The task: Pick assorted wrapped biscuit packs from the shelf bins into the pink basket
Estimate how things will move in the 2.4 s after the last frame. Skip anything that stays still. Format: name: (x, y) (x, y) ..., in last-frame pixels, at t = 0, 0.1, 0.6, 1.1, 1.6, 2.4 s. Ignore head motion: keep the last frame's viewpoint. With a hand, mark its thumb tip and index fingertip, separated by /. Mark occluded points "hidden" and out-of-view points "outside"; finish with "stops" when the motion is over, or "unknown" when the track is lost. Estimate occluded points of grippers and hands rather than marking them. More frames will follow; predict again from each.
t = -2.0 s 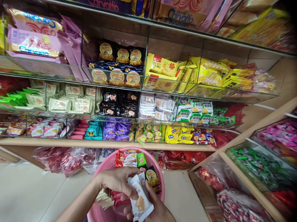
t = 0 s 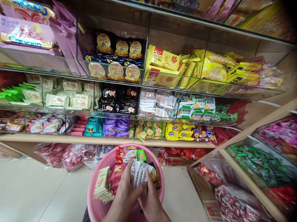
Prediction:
bunch of white biscuit packs: (140, 175) (140, 174) (138, 174) (138, 180) (130, 210) (134, 211)
left hand: (142, 181)/(132, 161) (142, 181)/(132, 161) (142, 183)/(130, 157) (141, 192)/(136, 161) (114, 216)/(136, 195) (131, 207)/(138, 196)
right hand: (147, 172)/(139, 169) (148, 173)/(140, 169) (149, 171)/(136, 166) (146, 182)/(141, 170) (165, 192)/(165, 179) (162, 197)/(163, 183)

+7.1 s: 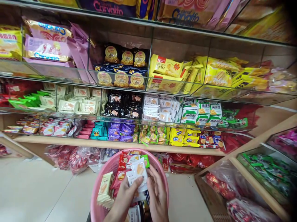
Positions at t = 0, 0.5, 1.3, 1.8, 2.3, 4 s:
bunch of white biscuit packs: (138, 176) (141, 178) (138, 188) (140, 192) (135, 181) (135, 186)
left hand: (142, 175)/(142, 172) (131, 166)/(142, 165) (136, 173)/(144, 170) (143, 184)/(145, 181) (130, 172)/(130, 165) unknown
right hand: (150, 179)/(151, 167) (153, 174)/(153, 168) (141, 176)/(142, 163) (148, 168)/(141, 169) (146, 171)/(140, 169) (149, 173)/(138, 170)

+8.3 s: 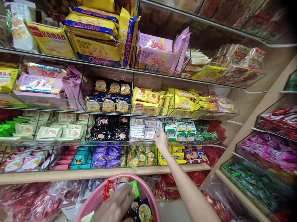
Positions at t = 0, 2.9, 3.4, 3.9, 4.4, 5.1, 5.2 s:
small stack of white biscuit packs: (158, 131) hidden hidden hidden outside outside outside
few white biscuit packs: hidden (152, 123) (151, 122) (167, 136) outside outside outside

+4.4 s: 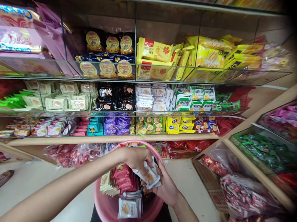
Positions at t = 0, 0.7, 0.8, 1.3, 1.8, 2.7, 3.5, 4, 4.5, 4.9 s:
bunch of white biscuit packs: (129, 208) (129, 208) (129, 208) (129, 208) (129, 208) (130, 213) (124, 215) (124, 211) (124, 207) (124, 205)
bunch of white biscuit packs: (131, 196) (131, 196) (131, 196) (131, 196) (131, 196) (130, 205) (124, 205) (124, 203) (122, 202) (122, 201)
small stack of white biscuit packs: (153, 175) (147, 178) (143, 180) (132, 187) (128, 203) (132, 203) (130, 200) stops
few white biscuit packs: (148, 176) (145, 177) (141, 180) (131, 187) (127, 203) (131, 203) (129, 200) stops
left hand: (151, 180)/(152, 176) (143, 173)/(137, 158) (144, 183)/(138, 167) (137, 190)/(131, 171) (117, 215)/(128, 187) outside/(137, 199) (128, 219)/(136, 202) (127, 219)/(136, 201) (128, 211)/(133, 202) (129, 205)/(132, 197)
right hand: (157, 161)/(144, 167) (151, 175)/(146, 168) (149, 178)/(141, 172) (144, 183)/(130, 177) (150, 200)/(151, 185) (148, 211)/(147, 193) (132, 213)/(137, 192) (132, 206)/(139, 186) (131, 199)/(138, 180) (133, 195)/(141, 180)

